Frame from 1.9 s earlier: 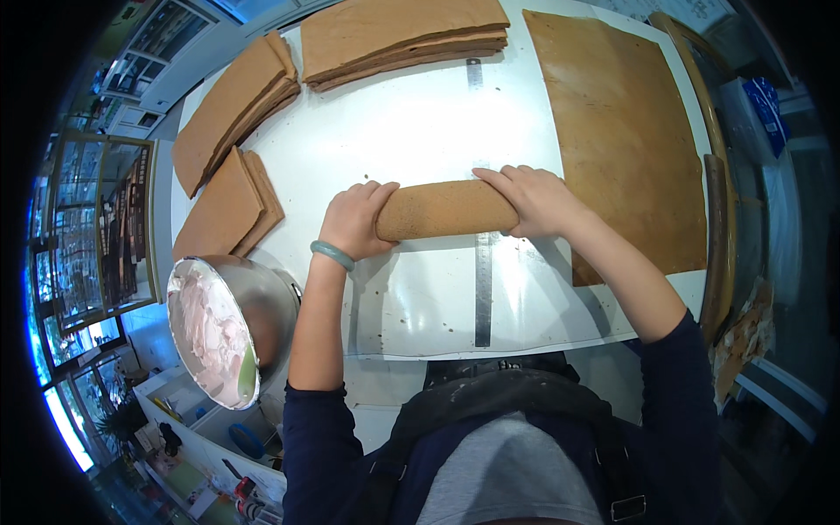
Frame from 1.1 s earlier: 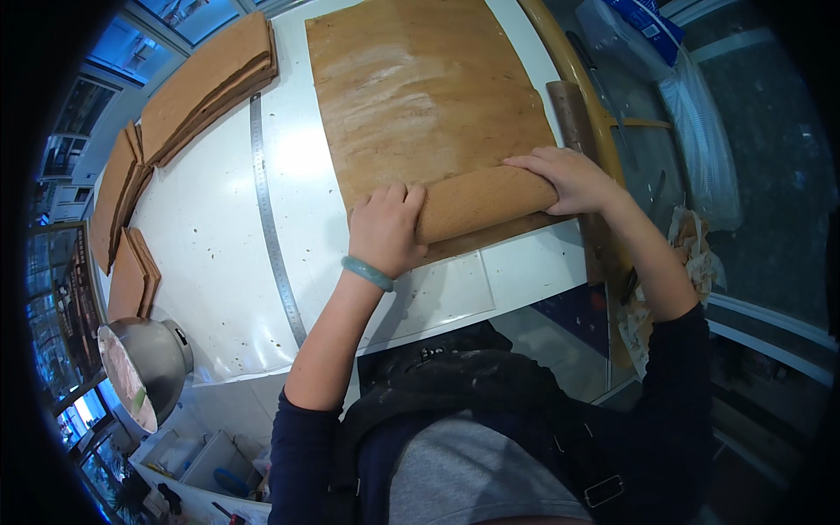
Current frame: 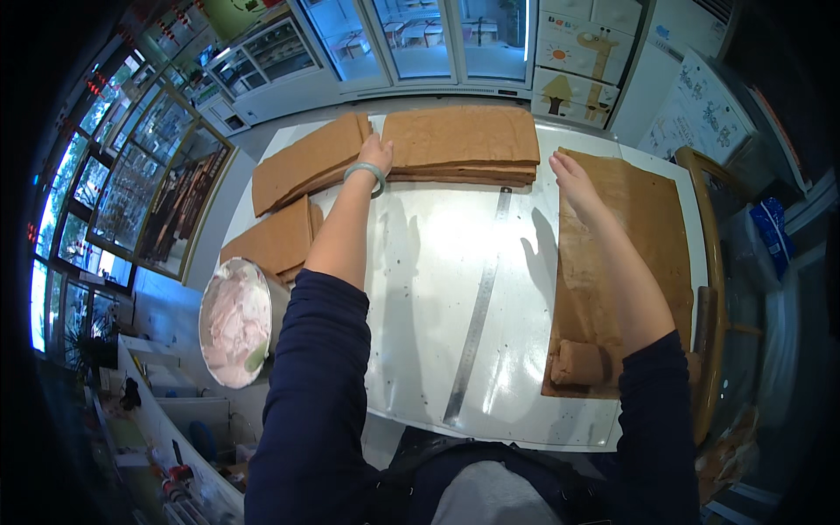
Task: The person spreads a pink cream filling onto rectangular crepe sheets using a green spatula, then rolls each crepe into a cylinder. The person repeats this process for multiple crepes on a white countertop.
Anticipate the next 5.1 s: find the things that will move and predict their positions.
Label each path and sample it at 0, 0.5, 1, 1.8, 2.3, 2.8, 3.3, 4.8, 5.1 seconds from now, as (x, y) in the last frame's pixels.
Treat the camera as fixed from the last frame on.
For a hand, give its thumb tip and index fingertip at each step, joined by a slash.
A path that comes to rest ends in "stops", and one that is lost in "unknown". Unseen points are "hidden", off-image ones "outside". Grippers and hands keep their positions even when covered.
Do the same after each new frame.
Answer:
flat rectangular crepe sheet: (459, 136) (466, 145) (461, 135) (432, 310) (446, 311) (437, 347) (419, 354) stops
green-handled spatula: (256, 357) (256, 357) (256, 357) (256, 357) (256, 357) (256, 357) (256, 357) (315, 347) (419, 342)
left hand: (390, 141)/(378, 135) (395, 129)/(379, 128) (402, 120)/(394, 113) (385, 319)/(385, 305) (395, 270)/(388, 258) (382, 348)/(358, 316) (340, 405)/(341, 386) (276, 390)/(264, 364) (270, 390)/(258, 364)
right hand: (549, 156)/(551, 150) (530, 128)/(550, 125) (516, 119)/(537, 99) (485, 280)/(485, 267) (496, 340)/(528, 321) (499, 361)/(525, 325) (300, 388)/(271, 356) (331, 362)/(339, 353) (456, 371)/(451, 354)

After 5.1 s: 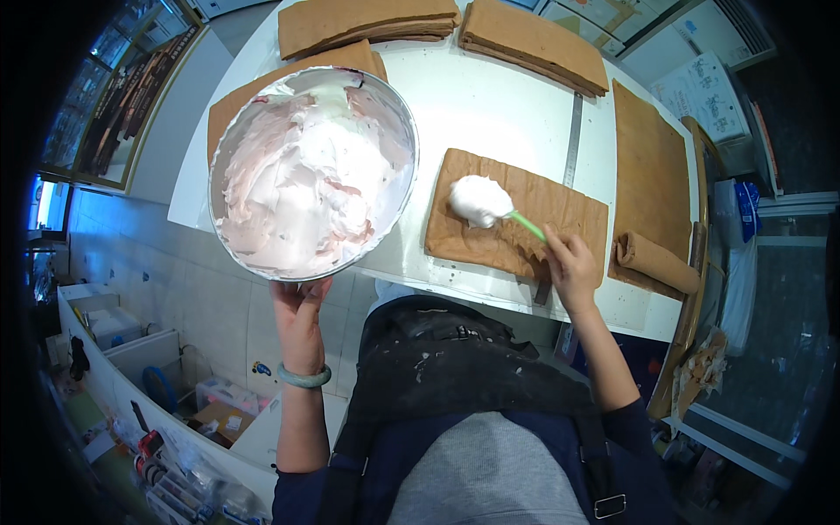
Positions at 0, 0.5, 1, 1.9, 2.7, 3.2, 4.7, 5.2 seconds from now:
green-handled spatula: (513, 215) (367, 144) (370, 221) (543, 152) (389, 194) (571, 244) (529, 205) (600, 258)
left hand: (315, 287)/(286, 252) (332, 287)/(293, 249) (336, 291)/(293, 248) (317, 295)/(290, 255) (328, 290)/(300, 250) (308, 291)/(286, 250) (318, 291)/(290, 254) (300, 285)/(278, 249)
right hand: (553, 247)/(553, 228) (467, 132)/(440, 112) (423, 207)/(411, 200) (591, 182)/(579, 155) (456, 181)/(433, 189) (599, 273)/(599, 255) (579, 228)/(567, 206) (611, 286)/(613, 269)

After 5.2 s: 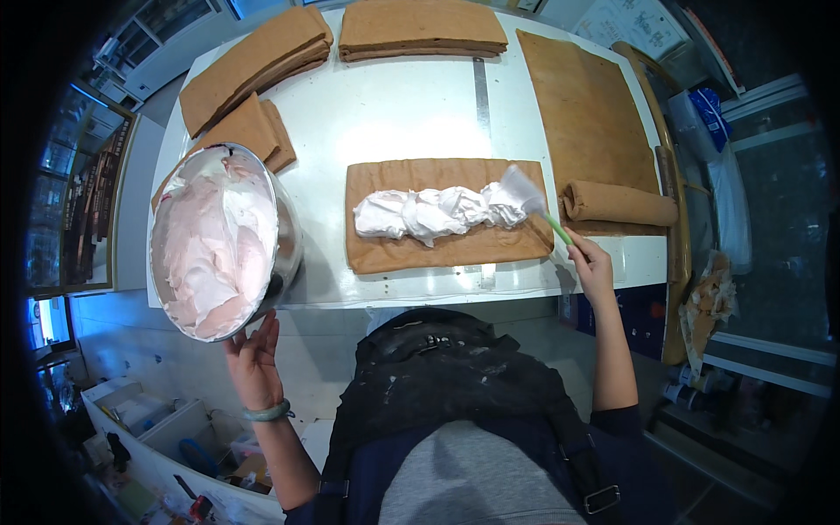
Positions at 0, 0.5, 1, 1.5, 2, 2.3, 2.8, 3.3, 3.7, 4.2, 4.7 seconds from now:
green-handled spatula: (549, 219) (206, 174) (237, 279) (536, 169) (556, 237) (409, 256) (558, 257) (575, 255) (509, 199) (416, 203) (395, 195)
left hand: (253, 335)/(230, 309) (269, 330)/(240, 306) (274, 330)/(239, 302) (311, 340)/(292, 313) (344, 317)/(337, 288) (341, 322)/(337, 293) (358, 277)/(359, 246) (346, 266)/(345, 248) (351, 268)/(346, 249) (361, 268)/(354, 237) (358, 267)/(354, 250)
right hand: (569, 245)/(566, 227) (266, 134)/(251, 128) (266, 242)/(253, 239) (570, 201)/(554, 178) (566, 268)/(567, 246) (448, 282)/(444, 263) (585, 290)/(583, 277) (590, 284)/(589, 271) (556, 236)/(550, 214) (465, 235)/(460, 217) (440, 232)/(424, 205)

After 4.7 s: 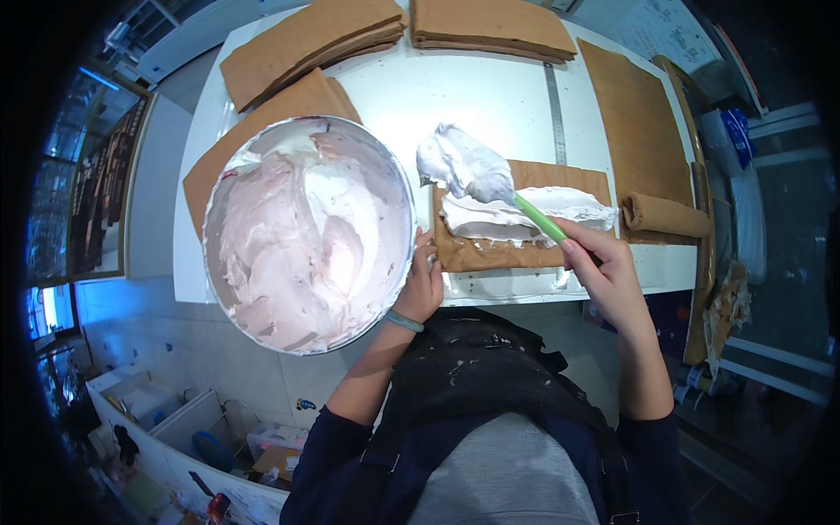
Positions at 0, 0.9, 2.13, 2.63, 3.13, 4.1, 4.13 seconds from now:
green-handled spatula: (516, 199) (523, 282) (640, 218) (490, 277) (522, 269) (624, 220) (625, 220)
left hand: (436, 263)/(434, 247) (423, 262)/(425, 248) (415, 261)/(418, 244) (420, 265)/(414, 240) (417, 266)/(423, 247) (411, 261)/(413, 244) (411, 261)/(413, 245)
right hand: (560, 240)/(544, 213) (556, 306)/(541, 291) (653, 266)/(638, 251) (541, 295)/(510, 280) (557, 293)/(539, 274) (641, 248)/(631, 241) (642, 247)/(632, 239)

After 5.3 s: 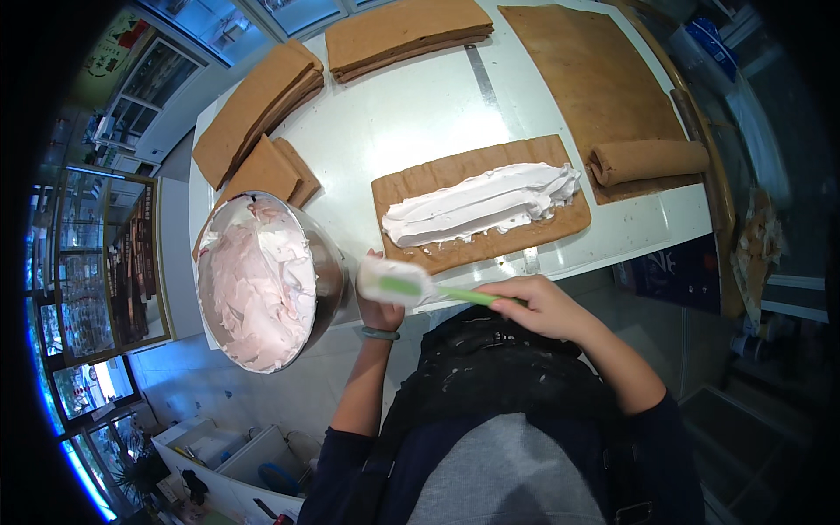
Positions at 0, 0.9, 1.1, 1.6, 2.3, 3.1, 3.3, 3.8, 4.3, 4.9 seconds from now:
green-handled spatula: (437, 290) (445, 253) (477, 253) (599, 230) (356, 296) (576, 147) (542, 163) (384, 207) (317, 292) (458, 253)
right hand: (486, 307)/(467, 290) (493, 281)/(483, 260) (526, 280)/(518, 261) (631, 265)/(626, 250) (419, 297)/(397, 286) (610, 165)/(613, 171) (576, 173)/(577, 177) (421, 202)/(426, 200) (417, 295)/(355, 279) (506, 273)/(497, 255)

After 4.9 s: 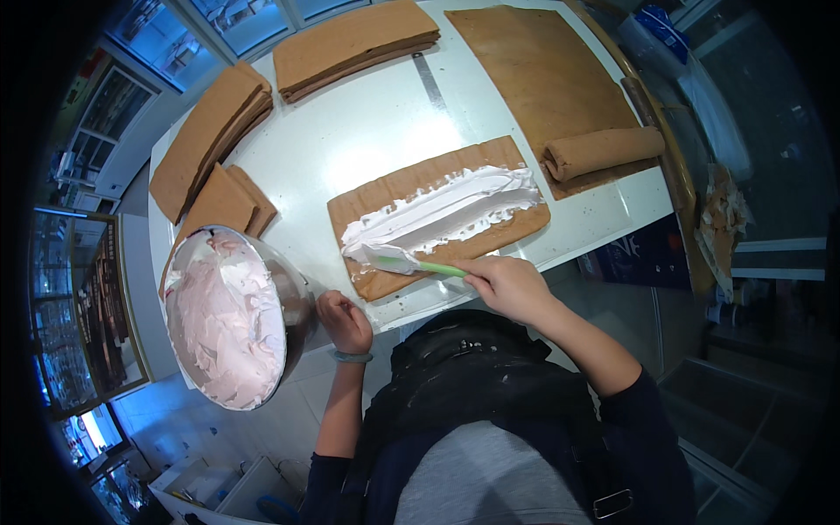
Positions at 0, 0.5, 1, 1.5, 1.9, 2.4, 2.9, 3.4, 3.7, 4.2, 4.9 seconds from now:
green-handled spatula: (420, 265) (532, 213) (552, 175) (518, 158) (474, 218) (472, 218) (551, 222) (501, 261) (427, 290) (530, 163) (233, 237)
right hand: (471, 279)/(460, 263) (574, 243)/(569, 228) (587, 194)/(586, 194) (566, 187)/(556, 174) (526, 267)/(513, 233) (520, 267)/(512, 236) (552, 274)/(556, 245) (523, 314)/(522, 283) (481, 328)/(467, 301) (565, 164)/(568, 168) (344, 214)/(299, 203)

